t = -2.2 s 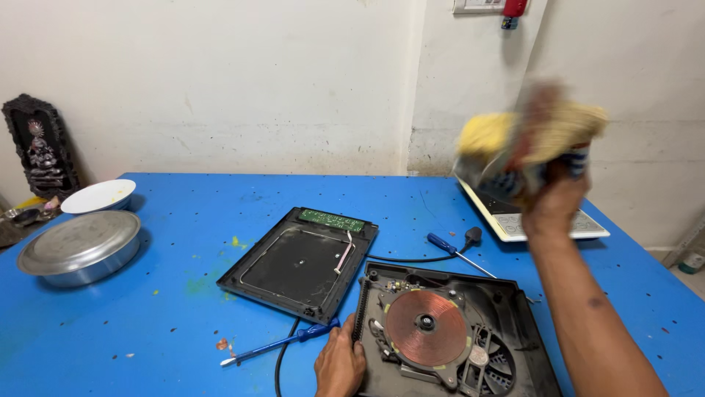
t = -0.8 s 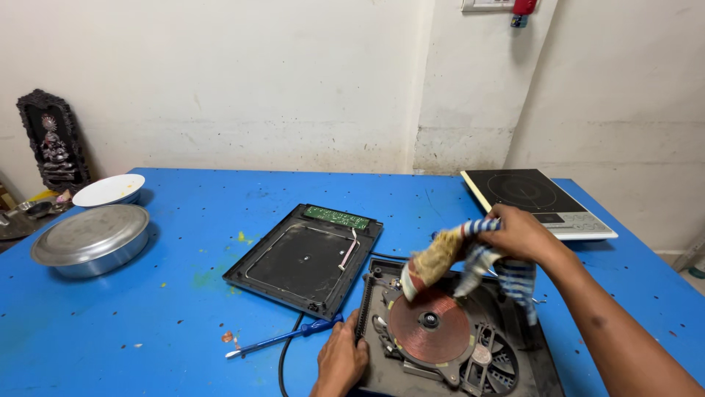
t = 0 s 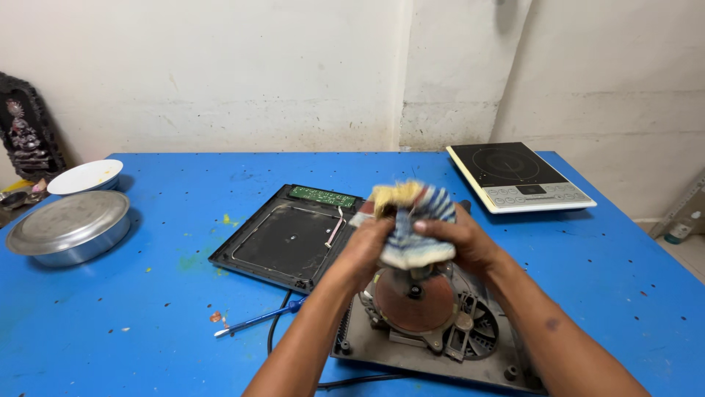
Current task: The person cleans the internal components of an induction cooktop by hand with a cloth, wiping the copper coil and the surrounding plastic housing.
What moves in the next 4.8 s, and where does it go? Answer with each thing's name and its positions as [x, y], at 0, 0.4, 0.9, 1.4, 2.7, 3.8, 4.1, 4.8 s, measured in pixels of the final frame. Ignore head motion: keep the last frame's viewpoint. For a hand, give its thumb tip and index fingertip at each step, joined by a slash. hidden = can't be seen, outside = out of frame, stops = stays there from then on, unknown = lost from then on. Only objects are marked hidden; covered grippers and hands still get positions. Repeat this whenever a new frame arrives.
yellow and blue striped cloth: [412, 224] [421, 284] [386, 284] [390, 302] [459, 288] [493, 277] [485, 318] [482, 310]
left hand: [394, 215]/[409, 222] [346, 312]/[340, 298] [347, 317]/[343, 302] [348, 318]/[342, 302] [349, 316]/[343, 299] stops
right hand: [424, 220]/[408, 212] [432, 308]/[429, 271] [395, 300]/[385, 273] [412, 327]/[390, 303] [469, 313]/[458, 278] [515, 297]/[500, 262] [503, 340]/[470, 323] [496, 322]/[471, 311]

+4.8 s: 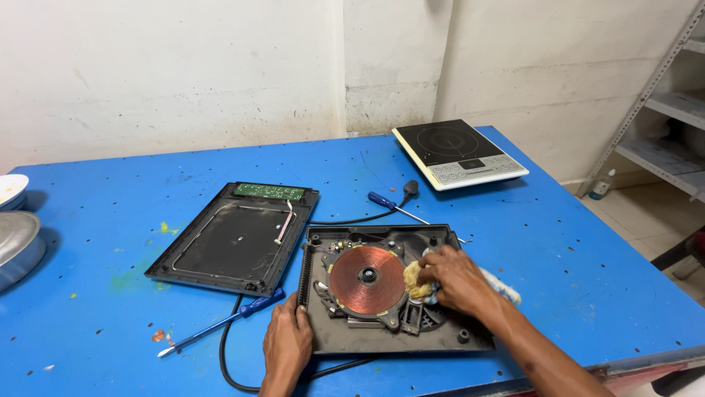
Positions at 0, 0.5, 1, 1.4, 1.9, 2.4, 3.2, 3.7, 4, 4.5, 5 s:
yellow and blue striped cloth: [430, 283] [424, 309] [479, 236] [440, 264] [463, 312] [460, 293] [462, 302] [453, 290] [466, 308] [453, 291] [456, 297]
left hand: [300, 309]/[294, 293] [299, 308]/[294, 293] [301, 302]/[297, 288] [302, 299]/[294, 285] [305, 302]/[301, 286] [309, 310]/[293, 283] [309, 313]/[293, 278] [310, 313]/[298, 275] stops
right hand: [443, 292]/[419, 286] [445, 319]/[420, 315] [496, 244]/[480, 214] [455, 280]/[438, 244] [451, 281]/[462, 279] [450, 264]/[461, 265] [454, 273]/[463, 273] [451, 264]/[461, 252] [455, 279]/[462, 270] [452, 264]/[463, 253] [455, 267]/[465, 258]

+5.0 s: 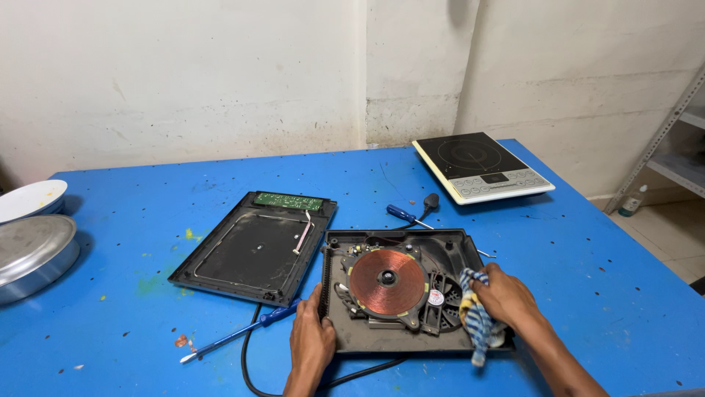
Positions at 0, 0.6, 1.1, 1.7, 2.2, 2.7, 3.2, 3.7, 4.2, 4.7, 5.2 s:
yellow and blue striped cloth: [475, 312] [482, 310] [361, 334] [417, 336] [358, 334] [386, 333] [390, 317] [455, 270] [489, 281] [523, 290] [505, 338]
left hand: [325, 321]/[316, 282] [324, 318]/[312, 282] [321, 307]/[315, 285] [319, 307]/[312, 285] [318, 306]/[314, 284] [317, 308]/[311, 286] [338, 293]/[337, 273] [400, 242]/[408, 244] [463, 236]/[468, 243] [413, 349]/[407, 331] [401, 357]/[396, 337]
right hand: [474, 282]/[484, 273] [476, 291]/[489, 277] [364, 356]/[355, 324] [450, 364]/[418, 328] [370, 366]/[354, 330] [404, 367]/[384, 330] [401, 294]/[390, 289] [464, 239]/[462, 251] [514, 220]/[469, 231] [523, 253]/[519, 232] [471, 345]/[454, 334]

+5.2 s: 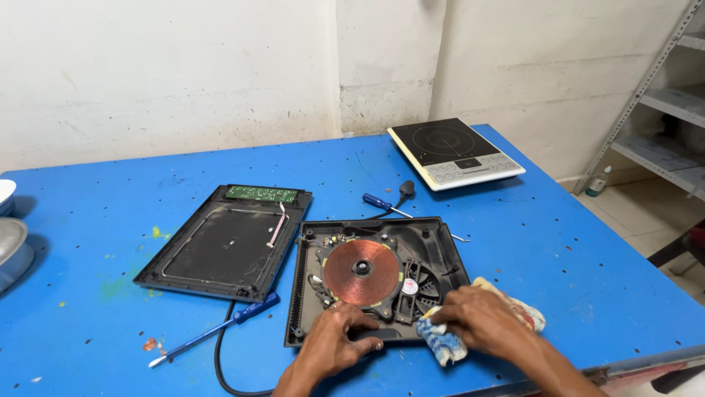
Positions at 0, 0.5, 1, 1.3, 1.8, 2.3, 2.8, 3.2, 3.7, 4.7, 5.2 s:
yellow and blue striped cloth: [479, 320] [475, 319] [479, 322] [478, 323] [474, 287] [473, 297] [473, 287] [472, 292] [418, 236] [459, 254] [465, 250]
right hand: [447, 329]/[431, 319] [411, 336]/[403, 325] [415, 325]/[412, 314] [423, 338]/[413, 325] [485, 269]/[463, 267] [451, 313]/[442, 311] [445, 297]/[437, 298] [459, 300]/[445, 298] [421, 224]/[412, 218] [407, 246]/[407, 243] [422, 251]/[413, 247]

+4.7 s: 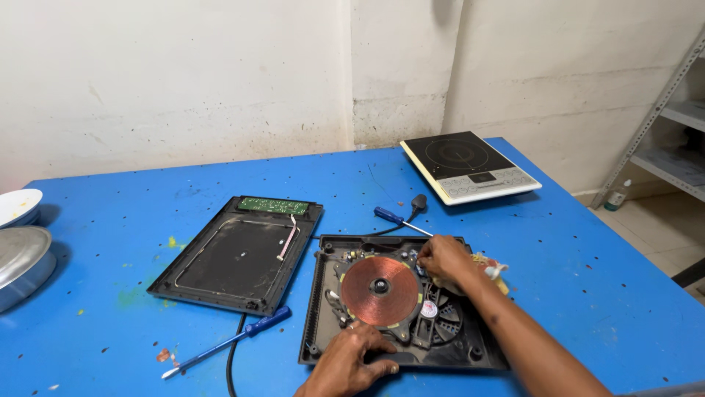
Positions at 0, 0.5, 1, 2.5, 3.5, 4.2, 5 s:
yellow and blue striped cloth: [474, 271] [480, 267] [483, 264] [480, 282] [467, 286] [444, 257] [420, 252]
right hand: [420, 261]/[420, 257] [435, 267]/[426, 262] [435, 270]/[424, 270] [417, 272]/[419, 273] [440, 265]/[436, 261] [398, 233]/[394, 233] [376, 247]/[372, 246]

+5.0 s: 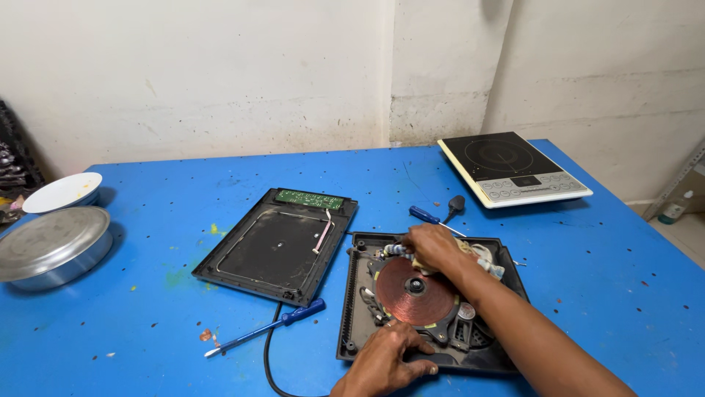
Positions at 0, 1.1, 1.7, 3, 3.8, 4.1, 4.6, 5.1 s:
yellow and blue striped cloth: [457, 257] [443, 292] [448, 271] [508, 345] [472, 347] [441, 347] [442, 364] [453, 377]
left hand: [433, 375]/[430, 351] [348, 308]/[343, 302] [360, 329]/[342, 314] [361, 317]/[331, 289] [359, 311]/[331, 294] [356, 310]/[333, 293] [351, 309]/[333, 290] [348, 307]/[332, 290]
right hand: [412, 249]/[407, 248] [368, 297]/[372, 298] [462, 257]/[455, 250] [447, 359]/[436, 349] [411, 353]/[413, 349] [389, 320]/[390, 307] [371, 328]/[366, 313] [395, 357]/[386, 355]

